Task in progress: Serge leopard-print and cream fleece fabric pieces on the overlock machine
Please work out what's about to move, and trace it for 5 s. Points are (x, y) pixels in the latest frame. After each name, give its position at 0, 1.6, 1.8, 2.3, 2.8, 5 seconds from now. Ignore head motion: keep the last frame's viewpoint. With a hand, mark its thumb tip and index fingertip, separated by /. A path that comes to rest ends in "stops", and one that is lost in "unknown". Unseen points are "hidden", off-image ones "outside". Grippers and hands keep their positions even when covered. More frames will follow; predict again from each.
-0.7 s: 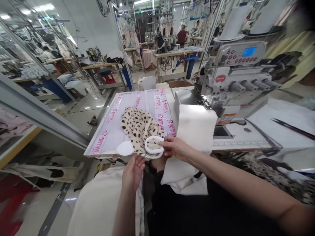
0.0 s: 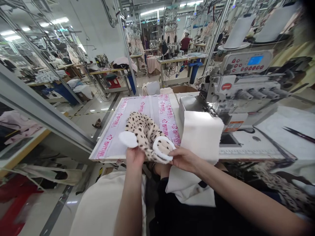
leopard-print fleece piece with ears: (145, 134) (151, 140) (153, 142) (176, 143) (192, 141) (212, 152)
left hand: (132, 138)/(135, 131) (156, 156)/(149, 147) (144, 144)/(145, 134) unknown
right hand: (169, 154)/(163, 145) (165, 151)/(158, 143) (171, 150)/(169, 149) (219, 148)/(203, 145) (212, 166)/(204, 145) unknown

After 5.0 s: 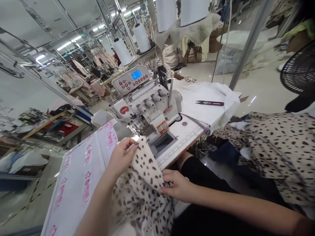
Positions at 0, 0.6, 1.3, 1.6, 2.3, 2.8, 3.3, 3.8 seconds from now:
leopard-print fleece piece with ears: (143, 187) (146, 187) (149, 194) (148, 186) (146, 177) (142, 170) (136, 171) (137, 175)
left hand: (136, 145)/(135, 147) (136, 145)/(141, 141) (150, 148)/(142, 135) (150, 144)/(143, 131) (134, 139)/(134, 142) (125, 129)/(128, 129) (121, 116)/(122, 113) (103, 186)/(107, 182)

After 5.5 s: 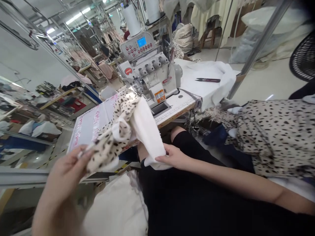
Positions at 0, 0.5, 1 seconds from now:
leopard-print fleece piece with ears: (114, 128) (136, 127) (128, 130)
cream fleece piece: (149, 134) (162, 156) (155, 139)
left hand: (101, 151)/(101, 151) (156, 162)/(157, 156) (145, 165)/(143, 166)
right hand: (156, 160)/(154, 152) (165, 164)/(172, 167) (170, 164)/(172, 167)

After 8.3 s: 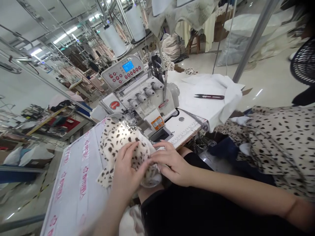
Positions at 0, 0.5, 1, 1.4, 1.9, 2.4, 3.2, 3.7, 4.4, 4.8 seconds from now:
leopard-print fleece piece with ears: (123, 147) (118, 146) (118, 145) (116, 146) (114, 141) (113, 145) (111, 145) (110, 147) (115, 148) (117, 147)
cream fleece piece: (154, 176) (152, 154) (152, 159) (152, 158) (150, 156) (149, 156) (151, 158) (152, 164) (153, 164) (149, 165)
left hand: (147, 160)/(139, 144) (134, 154)/(135, 144) (137, 157)/(143, 144) (135, 152)/(141, 140) (134, 150)/(137, 141) (132, 148)/(137, 138) (133, 145)/(137, 136) (140, 148)/(136, 139) (133, 166)/(126, 162) (116, 176)/(115, 170)
right hand: (161, 165)/(149, 165) (152, 145)/(147, 137) (147, 156)/(148, 159) (145, 152)/(148, 156) (146, 151)/(153, 156) (146, 153)/(157, 156) (147, 149)/(156, 153) (145, 145)/(145, 145) (160, 159)/(155, 160) (160, 160)/(155, 161)

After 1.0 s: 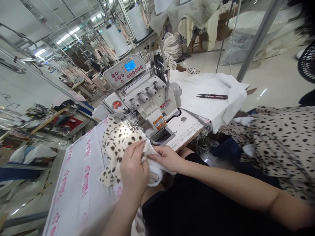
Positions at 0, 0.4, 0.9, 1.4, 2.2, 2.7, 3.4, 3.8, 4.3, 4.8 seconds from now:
leopard-print fleece piece with ears: (120, 144) (117, 146) (116, 141) (115, 145) (113, 145) (112, 147) (117, 147) (118, 147) (126, 161) (124, 158)
cream fleece piece: (154, 159) (154, 158) (152, 156) (151, 157) (153, 158) (154, 165) (154, 165) (151, 165) (158, 169) (166, 182)
left hand: (139, 157)/(145, 144) (137, 152)/(143, 140) (135, 150)/(139, 140) (134, 147)/(139, 138) (135, 145)/(139, 136) (142, 148)/(138, 139) (134, 166)/(127, 162) (118, 175)/(117, 170) (157, 191)/(161, 185) (154, 178)/(156, 168)
right hand: (149, 156)/(150, 159) (146, 152)/(150, 156) (148, 151)/(155, 156) (148, 153)/(159, 156) (148, 149)/(158, 153) (147, 145)/(146, 145) (162, 159)/(157, 161) (162, 160)/(157, 161) (153, 180)/(155, 184) (151, 174)/(160, 177)

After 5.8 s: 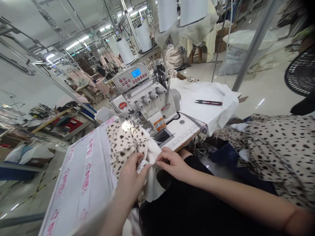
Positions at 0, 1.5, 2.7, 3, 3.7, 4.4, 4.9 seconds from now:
leopard-print fleece piece with ears: (125, 144) (122, 141) (122, 147) (118, 147) (119, 142) (116, 140) (119, 140)
cream fleece piece: (154, 170) (151, 163) (152, 157) (151, 156) (151, 162) (148, 160) (149, 159)
left hand: (147, 164)/(143, 158) (141, 142)/(143, 140) (141, 159)/(132, 150) (143, 154)/(132, 144) (135, 151)/(143, 140) (136, 137)/(139, 131) (135, 140)/(137, 135)
right hand: (157, 161)/(158, 163) (146, 151)/(151, 156) (156, 149)/(152, 139) (154, 155)/(152, 144) (149, 164)/(152, 168) (146, 150)/(150, 154) (146, 149)/(147, 153)

